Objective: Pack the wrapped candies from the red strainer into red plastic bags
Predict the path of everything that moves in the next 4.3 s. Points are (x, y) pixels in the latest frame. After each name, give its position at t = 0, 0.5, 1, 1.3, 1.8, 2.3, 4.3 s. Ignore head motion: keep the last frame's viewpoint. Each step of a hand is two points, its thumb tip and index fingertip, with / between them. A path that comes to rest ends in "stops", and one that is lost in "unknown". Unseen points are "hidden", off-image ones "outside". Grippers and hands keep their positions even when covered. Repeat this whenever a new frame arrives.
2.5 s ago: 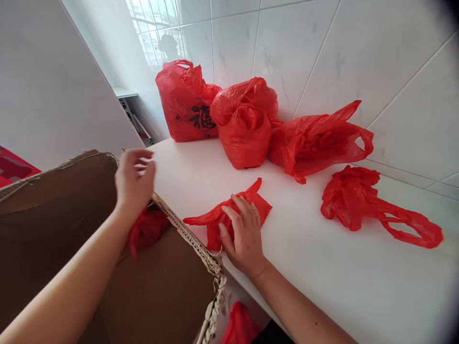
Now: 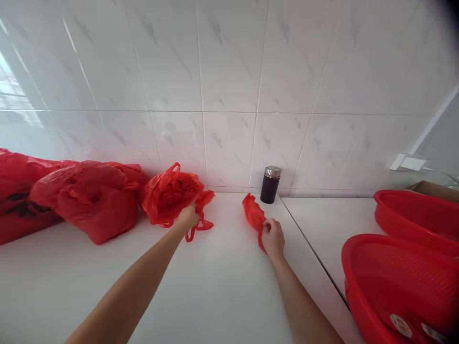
red plastic bag with handles: (255, 216) (238, 216) (239, 242) (247, 269) (234, 281) (240, 303) (277, 300)
left hand: (205, 215)/(202, 210) (229, 219)/(230, 216) unknown
right hand: (264, 227)/(260, 227) (253, 225)/(249, 222) (269, 212)/(272, 214) (251, 235)/(255, 222) (286, 271)/(264, 249) (236, 298)/(227, 289) outside

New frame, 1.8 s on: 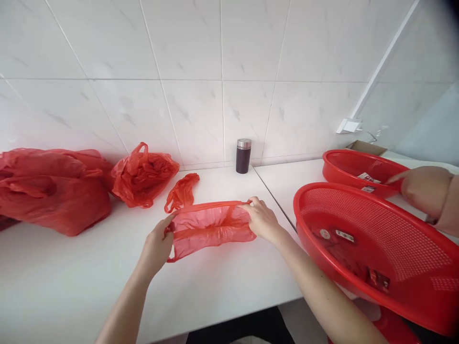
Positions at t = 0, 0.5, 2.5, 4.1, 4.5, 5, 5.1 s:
red plastic bag with handles: (212, 229) (214, 240) (233, 240) hidden hidden (245, 235) (240, 241)
red plastic strainer: (373, 248) (373, 248) (373, 248) (297, 175) stops
handful of red wrapped candies: (327, 239) (327, 239) (327, 239) (327, 239) (270, 194) (257, 169) (236, 190)
left hand: (169, 232)/(178, 212) (197, 233)/(190, 212) (203, 234)/(192, 216) unknown
right hand: (255, 218)/(238, 207) (217, 242)/(209, 239) (286, 342)/(276, 333) (262, 192)/(260, 176) (269, 200)/(262, 191) (255, 174)/(253, 161) (239, 199)/(232, 187)

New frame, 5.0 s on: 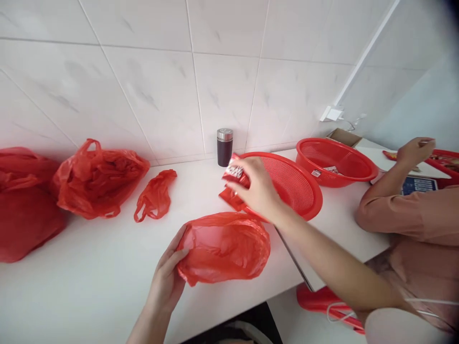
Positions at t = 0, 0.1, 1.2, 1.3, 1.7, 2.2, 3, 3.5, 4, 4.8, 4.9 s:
red plastic bag with handles: (224, 248) (217, 257) (213, 256) (212, 254) (212, 251) (210, 263) (186, 270) (169, 212) (171, 287) (142, 266) (151, 262)
handful of red wrapped candies: (234, 182) (208, 209) (221, 246) (221, 246) (221, 246) (221, 246) (188, 265) hidden hidden hidden hidden
few small wrapped candies: (276, 212) (276, 212) (274, 210) (275, 210) (277, 210) (241, 205) hidden hidden hidden hidden hidden
left hand: (188, 244)/(187, 226) (191, 244)/(189, 225) (170, 277)/(168, 280) (171, 277)/(170, 280) (177, 273)/(175, 275) (163, 285)/(167, 265) (93, 275)/(97, 278) unknown
right hand: (232, 185)/(230, 169) (214, 216)/(205, 204) (271, 217)/(260, 195) (271, 218)/(259, 199) (275, 220)/(268, 209) (233, 226)/(230, 203) (249, 211)/(230, 209) (247, 170)/(231, 160) (215, 174)/(201, 165) (142, 228)/(131, 221) (150, 210)/(139, 199)

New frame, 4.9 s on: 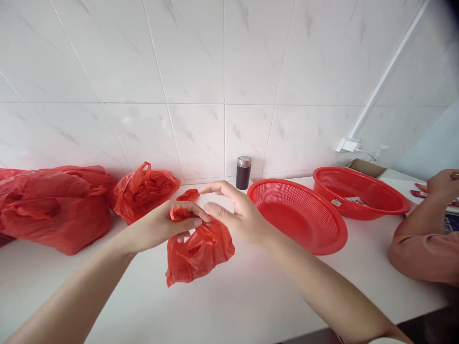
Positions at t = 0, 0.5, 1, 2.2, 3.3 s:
red plastic bag with handles: (199, 252) (213, 264) (198, 256) (207, 267) (201, 271)
left hand: (201, 223)/(202, 231) (199, 226)/(202, 229) (162, 261)/(171, 259) (193, 258)/(193, 243) (185, 252)/(184, 243)
right hand: (204, 213)/(197, 205) (210, 219)/(217, 227) (217, 235)/(226, 233) (227, 240)/(232, 237) (215, 245)/(226, 247)

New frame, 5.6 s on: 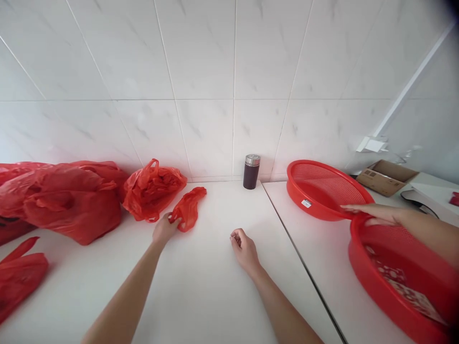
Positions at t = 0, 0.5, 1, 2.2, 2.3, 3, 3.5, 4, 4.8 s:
red plastic bag with handles: (187, 209) (210, 239) (209, 255) (213, 281) (219, 281) hidden hidden hidden (234, 294)
red plastic strainer: (409, 277) (409, 277) (409, 277) (409, 277) (409, 277) (344, 239) (285, 237) (276, 217) (276, 217)
red and white candy packets: (415, 299) (415, 299) (415, 299) (415, 299) (415, 299) (415, 299) (306, 235) (273, 215) (230, 280)
left hand: (181, 217)/(175, 215) (191, 249)/(193, 254) (189, 265)/(188, 261) (180, 270)/(189, 270) (187, 286)/(193, 279) unknown
right hand: (233, 238)/(232, 240) (224, 245)/(223, 242) (232, 228)/(232, 228) (241, 277)/(241, 275) (249, 290)/(244, 287) (328, 285)/(312, 258) (244, 222)/(240, 202) (263, 217)/(262, 212) (246, 298)/(224, 294)

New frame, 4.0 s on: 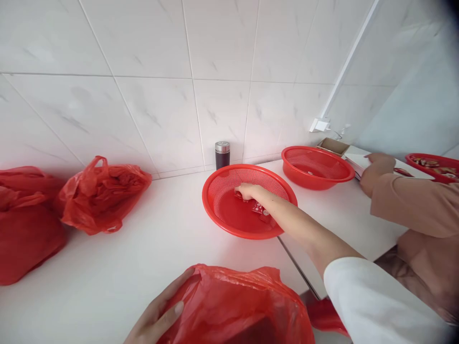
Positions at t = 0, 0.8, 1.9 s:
red and white candy packets: (245, 198) (211, 268) (223, 270)
few red wrapped candies: (264, 212) (264, 212) (260, 203)
right hand: (238, 201)/(236, 197) (228, 279)/(207, 282) (253, 205)/(247, 196)

